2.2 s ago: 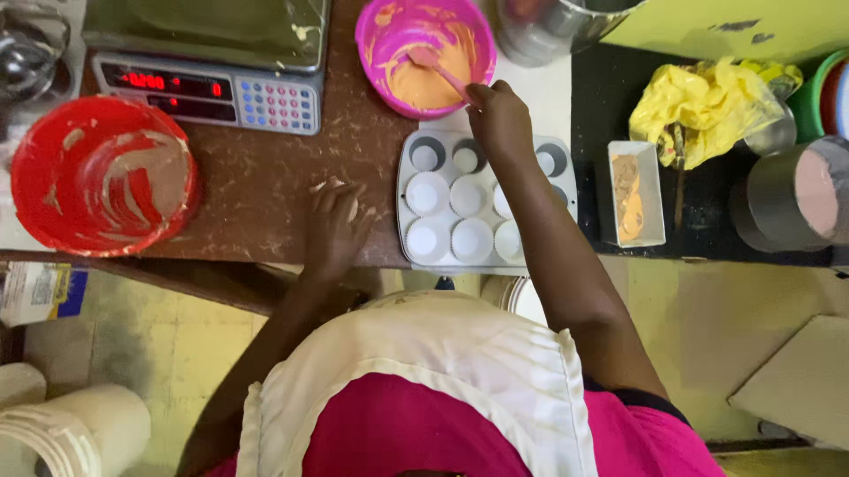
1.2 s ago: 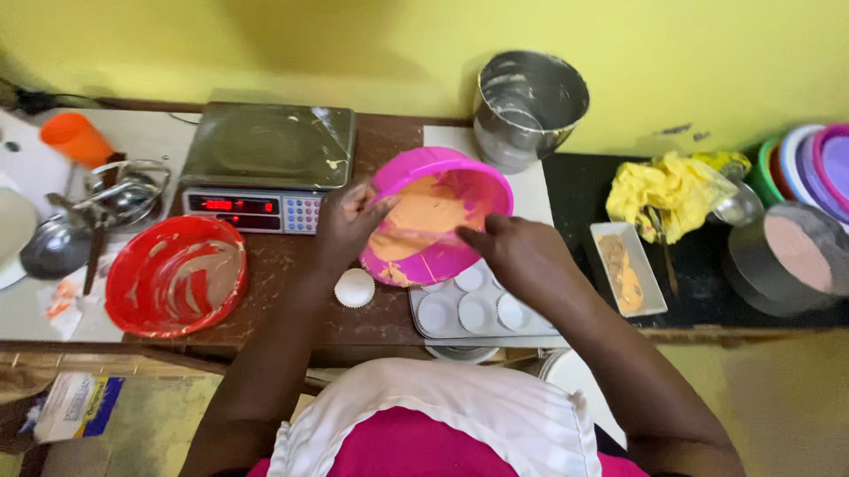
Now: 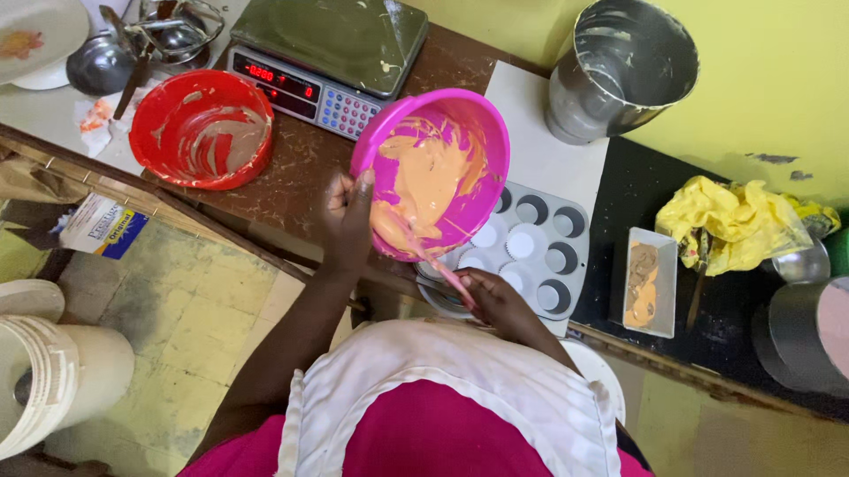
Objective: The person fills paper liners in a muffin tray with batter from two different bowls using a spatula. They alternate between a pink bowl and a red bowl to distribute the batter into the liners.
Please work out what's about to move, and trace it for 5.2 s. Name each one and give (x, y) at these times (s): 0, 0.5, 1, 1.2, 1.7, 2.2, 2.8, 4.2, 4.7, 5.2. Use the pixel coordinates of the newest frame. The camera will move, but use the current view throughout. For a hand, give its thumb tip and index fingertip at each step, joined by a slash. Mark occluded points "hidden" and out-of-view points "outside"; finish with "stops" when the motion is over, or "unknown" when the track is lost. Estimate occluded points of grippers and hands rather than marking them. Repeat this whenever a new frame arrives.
pink plastic bowl: (430, 172) (345, 142) (343, 135) (344, 136) (348, 138) (364, 140) (421, 168) (368, 135) (370, 137) (404, 139)
pink spatula: (424, 254) (477, 223) (470, 233) (470, 233) (469, 231) (489, 228) (427, 227) (508, 253) (510, 249) (533, 238)
left hand: (366, 176)/(364, 205) (296, 163)/(297, 186) (290, 157)/(291, 182) (289, 159)/(292, 180) (290, 161)/(293, 183) (314, 162)/(315, 183) (367, 207)/(351, 216) (301, 160)/(302, 185) (305, 161)/(305, 182) (336, 157)/(333, 180)
right hand: (465, 280)/(447, 283) (497, 267)/(490, 259) (490, 276)/(491, 261) (490, 278)/(491, 263) (489, 281)/(492, 264) (503, 274)/(503, 258) (484, 252)/(472, 240) (519, 301)/(524, 286) (523, 299)/(527, 284) (542, 289)/(547, 273)

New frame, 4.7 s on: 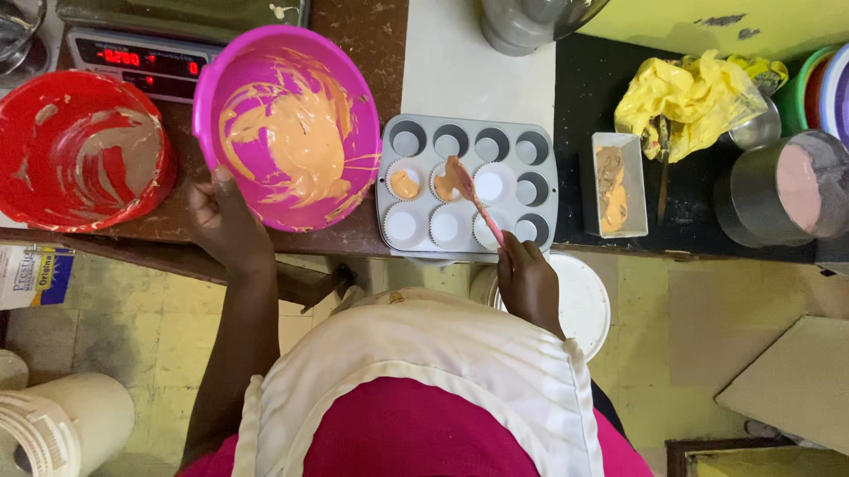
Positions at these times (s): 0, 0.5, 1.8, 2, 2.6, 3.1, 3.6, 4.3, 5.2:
pink plastic bowl: (287, 127) (325, 120) (419, 146) (422, 136) (354, 104) (358, 111) (412, 118) (461, 156) (454, 158)
pink spatula: (478, 203) (500, 190) (413, 232) (414, 231) (518, 209) (516, 208) (544, 197) (503, 201) (457, 220)
left hand: (218, 172)/(228, 195) (254, 158)/(260, 184) (365, 191)/(357, 217) (337, 175)/(341, 198) (286, 141)/(289, 165) (290, 146)/(296, 168) (352, 135)/(350, 153) (410, 171)/(388, 184) (393, 178)/(391, 199)
right hand: (503, 252)/(503, 234) (521, 244)/(522, 225) (454, 267)/(440, 252) (463, 269)/(440, 263) (540, 255)/(542, 237) (540, 257)/(542, 238) (559, 256)/(559, 235) (549, 236)/(547, 223) (489, 249)/(486, 236)

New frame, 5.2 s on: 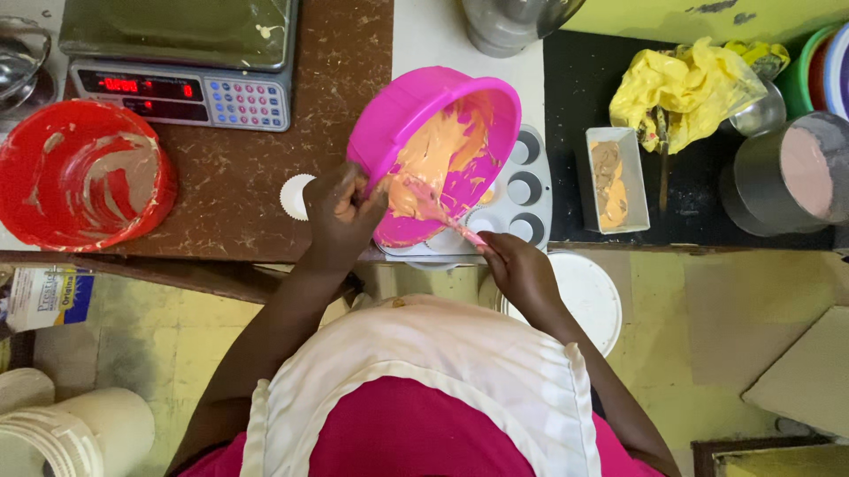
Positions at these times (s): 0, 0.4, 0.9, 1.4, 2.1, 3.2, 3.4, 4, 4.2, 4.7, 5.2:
pink plastic bowl: (434, 156) (379, 128) (296, 120) (293, 120) (371, 150) (357, 125) (352, 121) (354, 123) (355, 123) (373, 133) (459, 174)
pink spatula: (448, 220) (434, 245) (427, 241) (426, 243) (421, 202) (486, 244) (476, 245) (472, 244) (472, 242) (489, 231) (484, 200)
left hand: (375, 180)/(374, 200) (339, 173)/(334, 199) (254, 165)/(263, 193) (253, 165)/(259, 195) (329, 183)/(322, 206) (314, 167)/(316, 191) (310, 162)/(313, 188) (309, 164)/(312, 188) (313, 165)/(316, 189) (334, 171)/(338, 191) (424, 221)/(396, 231)
right hand: (481, 247)/(478, 234) (474, 276)/(463, 268) (469, 274)/(462, 256) (475, 269)/(466, 254) (468, 239)/(462, 221) (512, 283)/(511, 267) (504, 283)/(504, 265) (506, 283)/(503, 264) (505, 284)/(503, 265) (518, 274)/(515, 254) (532, 212)/(519, 201)

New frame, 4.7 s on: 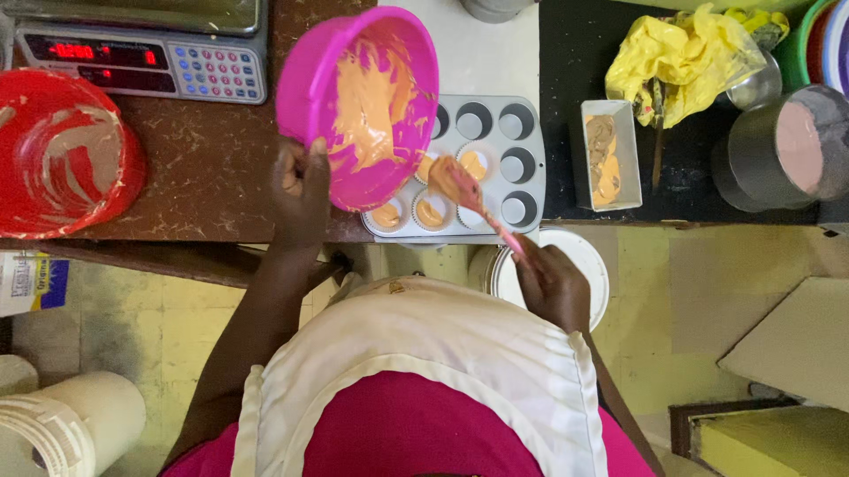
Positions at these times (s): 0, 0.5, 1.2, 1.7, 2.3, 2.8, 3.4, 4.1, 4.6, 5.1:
pink plastic bowl: (359, 107) (460, 156) (451, 142) (448, 122) (379, 57) (371, 66) (375, 64) (423, 84) (458, 73) outside
pink spatula: (483, 212) (479, 181) (461, 190) (458, 222) (514, 227) (512, 228) (509, 229) (535, 230) (479, 224) (540, 194)
left hand: (318, 149)/(324, 171) (417, 204)/(387, 215) (401, 184)/(377, 191) (364, 144)/(368, 169) (276, 95)/(285, 120) (276, 104)/(286, 126) (287, 100)/(290, 126) (350, 102)/(348, 127) (391, 104)/(384, 132) (274, 33)/(280, 53)
right hand: (512, 256)/(509, 236) (529, 193)/(516, 182) (504, 225)/(497, 210) (495, 261)/(479, 250) (534, 269)/(535, 252) (539, 269)/(539, 250) (535, 270)/(535, 255) (558, 276)/(553, 260) (526, 266)/(514, 251) (557, 239)/(550, 223)

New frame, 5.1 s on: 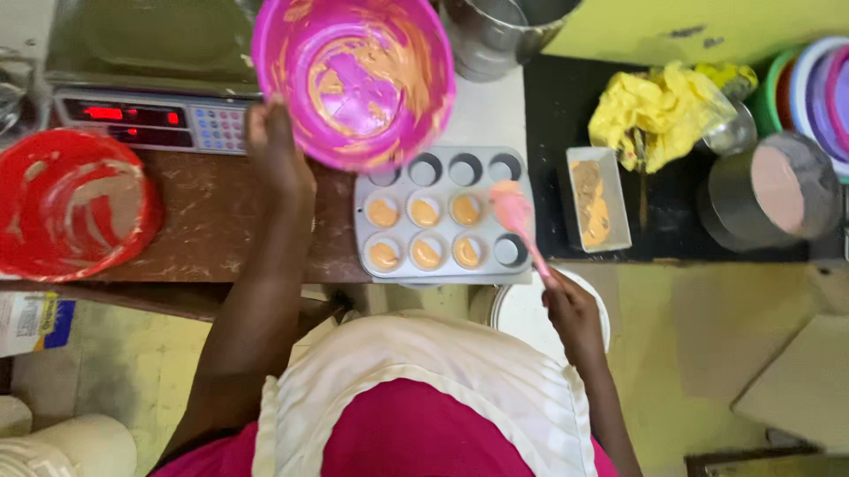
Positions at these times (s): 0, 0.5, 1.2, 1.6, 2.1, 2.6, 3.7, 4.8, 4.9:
red plastic bowl: (73, 204) (73, 204) (94, 188) (317, 196) (328, 160) (338, 171) (256, 144) (258, 149) (262, 150)
pink spatula: (528, 238) (494, 230) (396, 216) (362, 168) (410, 165) (361, 213) (436, 232) (417, 223) (417, 231)
left hand: (286, 102)/(290, 119) (292, 155)/(281, 143) (10, 240)/(33, 268) (240, 235)/(243, 249) (274, 232)/(251, 261) (268, 233)/(253, 265) (200, 201)/(215, 223) (196, 198)/(210, 222) (201, 194)/(215, 219)
right hand: (546, 281)/(539, 266) (517, 275)/(503, 270) (439, 260)/(420, 238) (401, 197)/(389, 176) (455, 202)/(437, 179) (429, 246)/(410, 227) (463, 276)/(459, 251) (454, 271)/(446, 249) (455, 270)/(448, 249)

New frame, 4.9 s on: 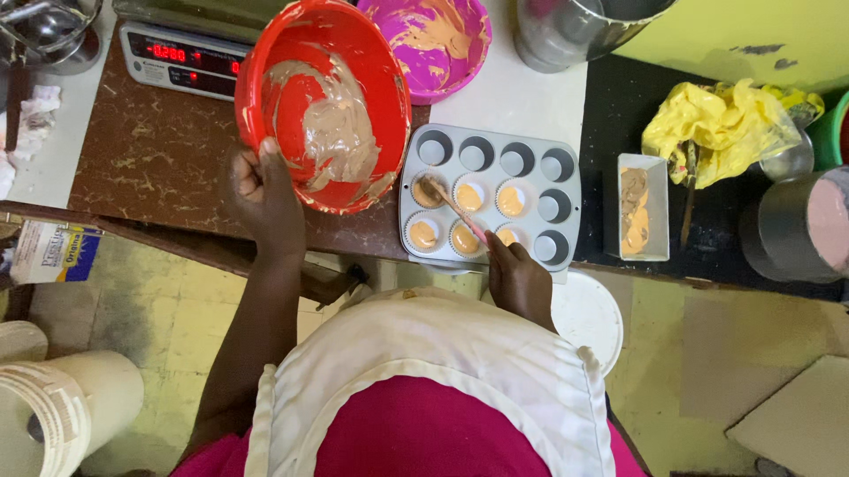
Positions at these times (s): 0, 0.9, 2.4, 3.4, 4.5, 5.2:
red plastic bowl: (324, 106) (429, 163) (352, 110) (363, 124) (476, 162) (367, 126)
pink spatula: (459, 211) (474, 172) (511, 222) (498, 218) (451, 241) (549, 222)
left hand: (264, 141)/(273, 169) (386, 193)/(377, 202) (284, 152)/(291, 183) (293, 163)/(304, 188) (417, 189)/(403, 204) (295, 155)/(304, 184)
right hand: (492, 255)/(488, 233) (508, 215)/(501, 195) (528, 270)/(527, 247) (524, 269)/(524, 248) (493, 270)/(476, 264) (563, 268)/(569, 252)

